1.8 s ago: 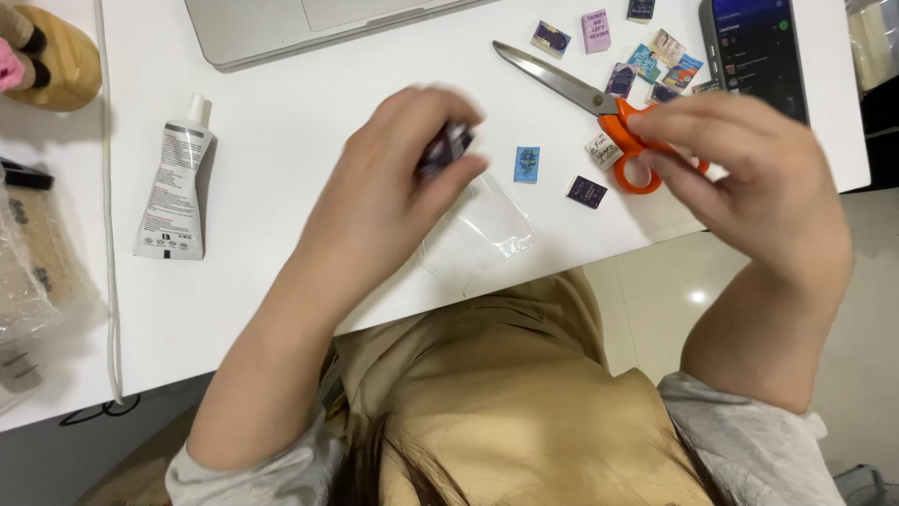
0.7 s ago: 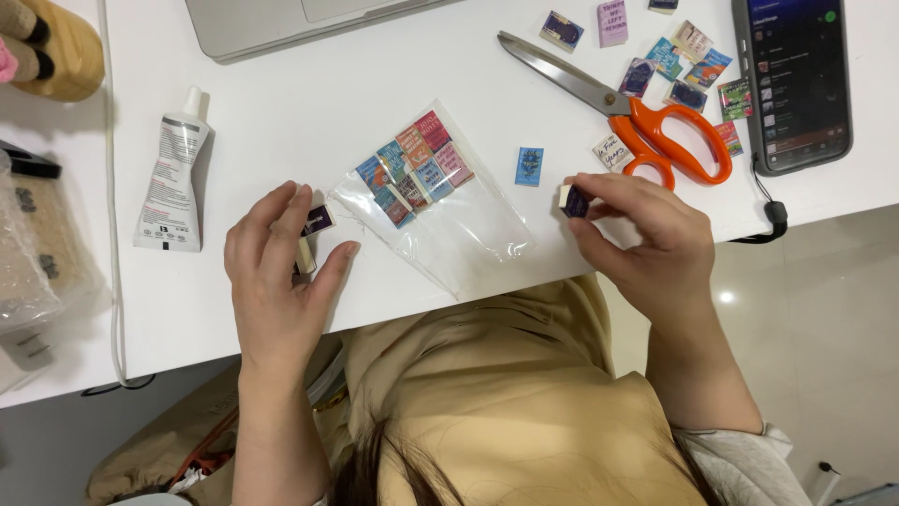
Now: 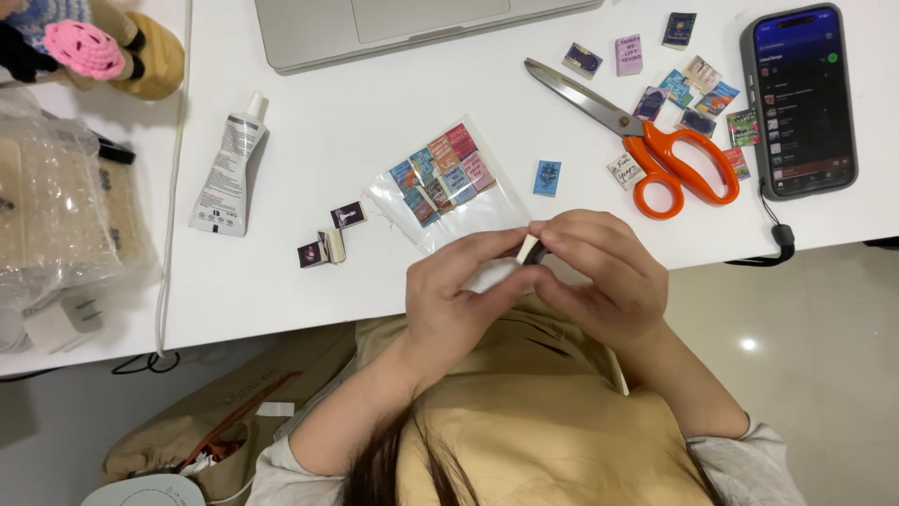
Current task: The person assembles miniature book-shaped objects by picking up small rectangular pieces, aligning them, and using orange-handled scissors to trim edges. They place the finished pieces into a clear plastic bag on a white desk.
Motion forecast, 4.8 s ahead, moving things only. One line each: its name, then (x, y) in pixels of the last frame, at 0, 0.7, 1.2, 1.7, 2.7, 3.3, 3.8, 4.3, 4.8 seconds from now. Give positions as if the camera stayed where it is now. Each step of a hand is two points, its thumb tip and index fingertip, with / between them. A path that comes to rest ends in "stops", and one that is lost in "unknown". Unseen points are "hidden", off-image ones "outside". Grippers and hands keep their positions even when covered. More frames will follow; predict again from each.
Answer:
dark navy miniature book: (531, 250) (476, 208) (481, 213) (511, 214) (515, 262) (521, 275) (528, 286) (533, 302) (505, 265)
light blue miniature book: (546, 177) (549, 176) (560, 221) (542, 228) (535, 280) (546, 292) (572, 294) (579, 318) (549, 277)
left hand: (540, 277)/(519, 234) (465, 207)/(445, 194) (471, 217)/(462, 193) (519, 233)/(509, 194) (527, 282)/(515, 236) (545, 300)/(519, 257) (552, 305)/(535, 277) (553, 325)/(550, 290) (533, 286)/(519, 248)
right hand: (525, 266)/(543, 232) (551, 186)/(549, 162) (563, 238)/(568, 204) (538, 254)/(571, 179) (523, 280)/(527, 263) (543, 288)/(561, 291) (548, 327)/(591, 283) (596, 302)/(595, 310) (663, 202)/(655, 211)

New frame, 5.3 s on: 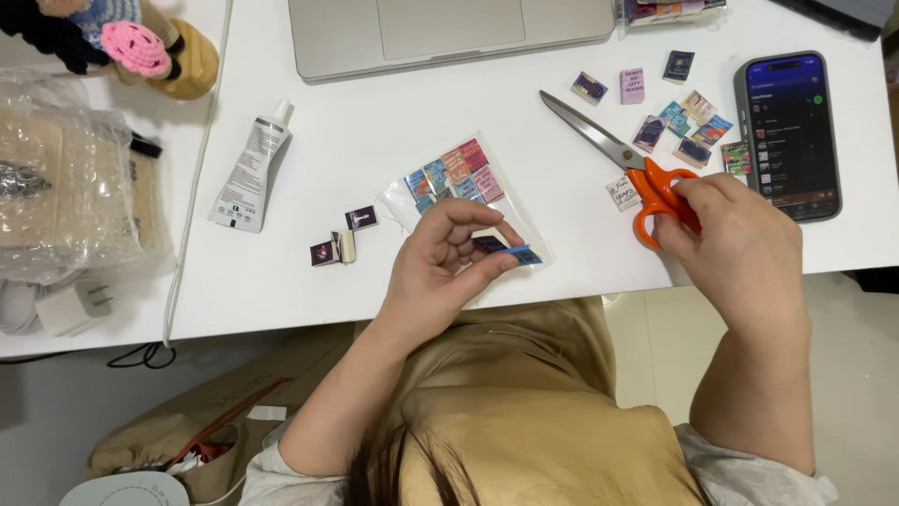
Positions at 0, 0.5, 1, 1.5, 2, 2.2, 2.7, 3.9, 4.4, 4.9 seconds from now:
orange-handled scissors: (636, 163) (650, 266) (628, 275) (631, 282) (690, 190) (666, 196) (643, 174) stops
dark navy miniature book: (490, 245) (512, 258) (525, 273) (527, 278) (486, 228) (480, 218) (448, 200) (439, 198) (437, 204) (445, 214)
light blue miniature book: (524, 256) (532, 293) (539, 314) (537, 320) (514, 252) (507, 229) (472, 205) (462, 206) (461, 212) (473, 221)
green miniature book: (736, 157) (736, 157) (736, 157) (736, 157) (736, 157) (736, 157) (736, 157) (762, 147) (747, 179) (690, 211)
left hand: (510, 259)/(496, 224) (520, 289)/(532, 224) (525, 294)/(550, 240) (527, 303)/(559, 245) (510, 253)/(523, 215) (505, 236)/(515, 203) (466, 212)/(472, 178) (454, 205)/(453, 186) (457, 212)/(454, 193) (472, 225)/(468, 200)
right hand: (670, 216)/(679, 192) (632, 284)/(687, 250) (616, 289)/(658, 265) (620, 291)/(675, 272) (714, 253)/(723, 252) (696, 254)/(701, 227) (668, 224)/(684, 198) (759, 155)/(778, 116) (759, 166)/(774, 147) (685, 216)/(722, 195)

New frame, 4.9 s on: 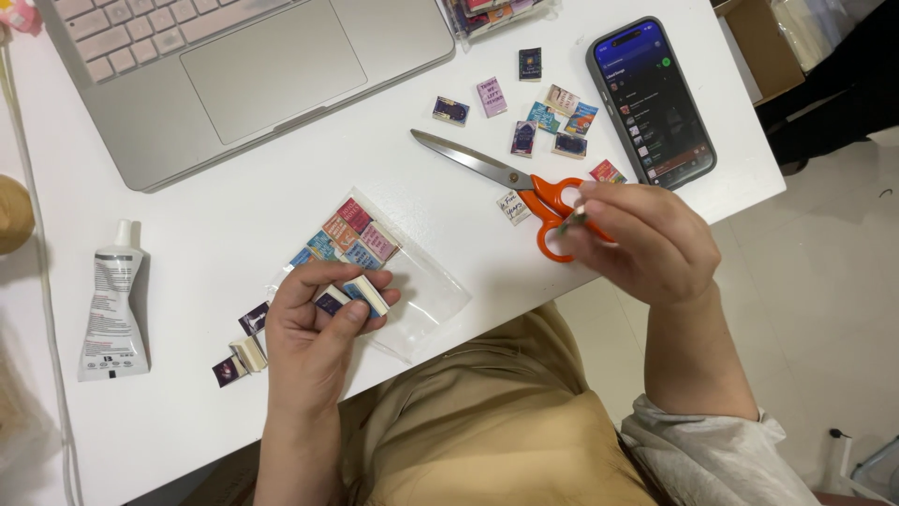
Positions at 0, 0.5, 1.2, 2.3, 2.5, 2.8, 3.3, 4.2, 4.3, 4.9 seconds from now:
dark navy miniature book: (332, 301) (332, 302) (355, 318) (324, 304) (323, 304) (323, 307) (327, 309) (326, 313) stops
light blue miniature book: (365, 297) (367, 298) (378, 307) (343, 286) (340, 286) (341, 289) (345, 292) stops
green miniature book: (573, 222) (543, 266) (406, 319) (374, 281) (372, 280) (375, 283) (379, 285) stops
cream and pink miniature book: (562, 100) (562, 100) (562, 100) (568, 87) (575, 82) (571, 141) (587, 195) hidden hidden hidden
blue and orange miniature book: (582, 119) (582, 119) (582, 119) (600, 95) (564, 114) (574, 114) stops
left hand: (364, 303)/(353, 276) (364, 304)/(357, 275) (405, 323)/(387, 281) (374, 287)/(359, 265) (371, 288)/(356, 268) (374, 288)/(358, 269) (374, 294)/(359, 267) (370, 294)/(355, 267) (374, 294)/(359, 267) (378, 298)/(364, 271)
right hand: (566, 235)/(590, 211) (549, 288)/(544, 238) (410, 322)/(396, 303) (576, 100)/(568, 79) (576, 89)/(583, 67) (565, 136)/(580, 135) (577, 210)/(592, 175) (520, 208)/(515, 224) (511, 209)/(510, 220) (484, 238)/(482, 235)

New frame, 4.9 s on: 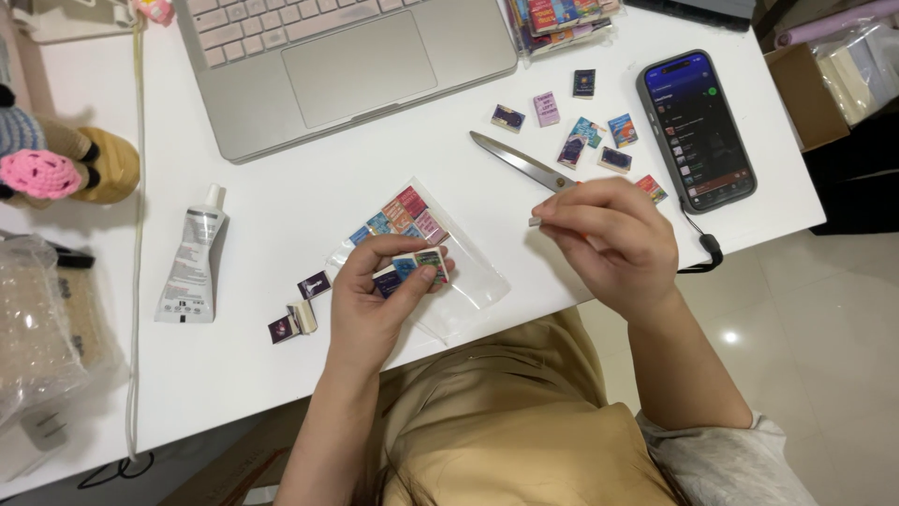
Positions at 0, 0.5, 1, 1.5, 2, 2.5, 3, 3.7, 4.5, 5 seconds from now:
dark navy miniature book: (386, 281) (433, 304) (437, 312) (431, 306) (438, 287) hidden hidden (407, 341) stops
light blue miniature book: (405, 264) (436, 300) (442, 308) hidden hidden hidden hidden (384, 303) (340, 404) (261, 404)
green miniature book: (431, 264) (455, 291) (456, 299) (445, 298) (444, 276) (431, 281) (417, 286) (413, 295) (356, 388) (274, 388)
cream and pink miniature book: hidden (491, 289) (488, 297) (495, 299) (476, 268) (478, 268) (475, 272) (429, 325) (314, 375) (255, 401)
left hand: (433, 268)/(423, 244) (463, 292)/(489, 280) (459, 310)/(486, 290) (457, 305)/(481, 290) (456, 281)/(476, 265) (452, 274)/(467, 261) (450, 273)/(453, 253) (412, 300)/(418, 267) (376, 400)/(361, 365) (294, 383)/(293, 361)
right hand: (539, 219)/(540, 213) (510, 292)/(515, 257) (507, 298)/(511, 276) (510, 296)/(516, 283) (494, 273)/(498, 251) (499, 261)/(488, 252) (482, 292)/(484, 258) (444, 328)/(448, 311) (355, 417)/(335, 399) (433, 366)/(384, 359)

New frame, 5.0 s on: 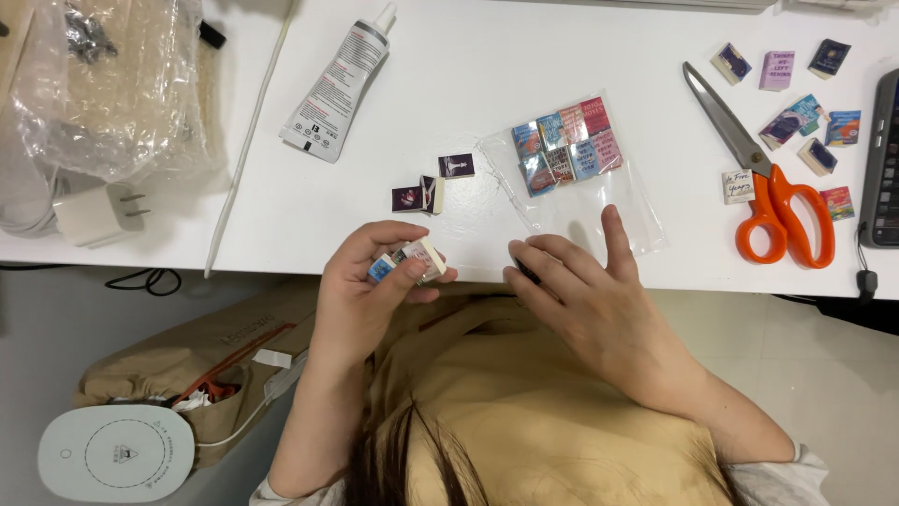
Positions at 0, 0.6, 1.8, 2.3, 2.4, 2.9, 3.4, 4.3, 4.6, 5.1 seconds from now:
dark navy miniature book: (525, 268) (538, 259) (698, 157) (620, 210) (604, 221) (554, 231) (506, 164) (494, 162) (474, 181) (445, 210)
light blue miniature book: (381, 268) (380, 266) (314, 222) (316, 224) (315, 225) (316, 229) (314, 236) stops
green miniature book: (398, 257) (400, 251) (331, 204) (332, 207) (332, 206) (333, 210) (329, 215) stops
cream and pink miniature book: (424, 259) (427, 243) (357, 196) (359, 198) (359, 198) (360, 202) (357, 205) stops
left hand: (422, 260)/(423, 237) (429, 249)/(425, 228) (360, 200)/(349, 175) (361, 201)/(352, 176) (361, 201)/(352, 176) (362, 205)/(355, 180) (358, 212)/(354, 187) stops
right hand: (561, 297)/(513, 272) (533, 274)/(530, 231) (693, 176)/(628, 154) (631, 211)/(609, 169) (580, 242)/(597, 168) (538, 265)/(565, 242) (536, 195)/(461, 173) (480, 191)/(448, 159) (454, 230)/(433, 201) (488, 250)/(435, 221)

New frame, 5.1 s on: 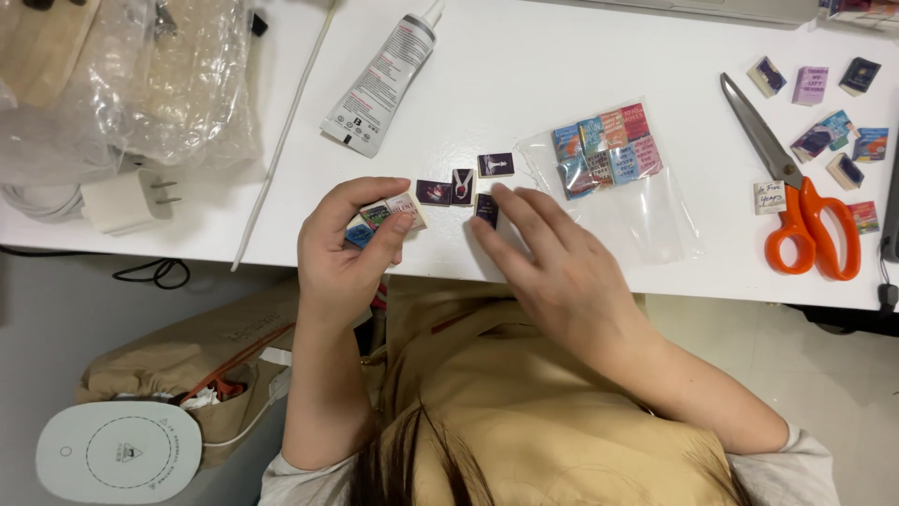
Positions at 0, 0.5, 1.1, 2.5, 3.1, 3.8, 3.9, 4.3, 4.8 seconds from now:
dark navy miniature book: (486, 211) (511, 217) (501, 201) (610, 185) hidden hidden hidden hidden hidden
light blue miniature book: (358, 235) (358, 232) (366, 228) hidden (594, 210) (558, 179) (558, 180) (557, 188) (626, 204)
green miniature book: (375, 215) (376, 214) (385, 208) hidden (611, 184) (573, 155) (573, 159) (574, 167) (643, 199)
cream and pink miniature book: (403, 209) (405, 209) (417, 199) hidden (634, 185) (593, 157) (593, 158) (596, 167) (666, 204)
teal miniature book: (837, 129) (837, 129) (837, 129) (837, 129) (837, 129) (880, 106) outside outside (870, 189)
left hand: (405, 212)/(404, 189) (407, 214)/(402, 186) (418, 208)/(414, 182) (635, 276)/(648, 218) (615, 175)/(626, 137) (569, 138)/(580, 112) (569, 139)/(580, 116) (571, 147)/(583, 127) (670, 223)/(681, 194)
right hand: (527, 252)/(477, 222) (512, 243)/(488, 219) (505, 222)/(511, 208) (673, 281)/(628, 261) outside (895, 122)/outside outside outside outside

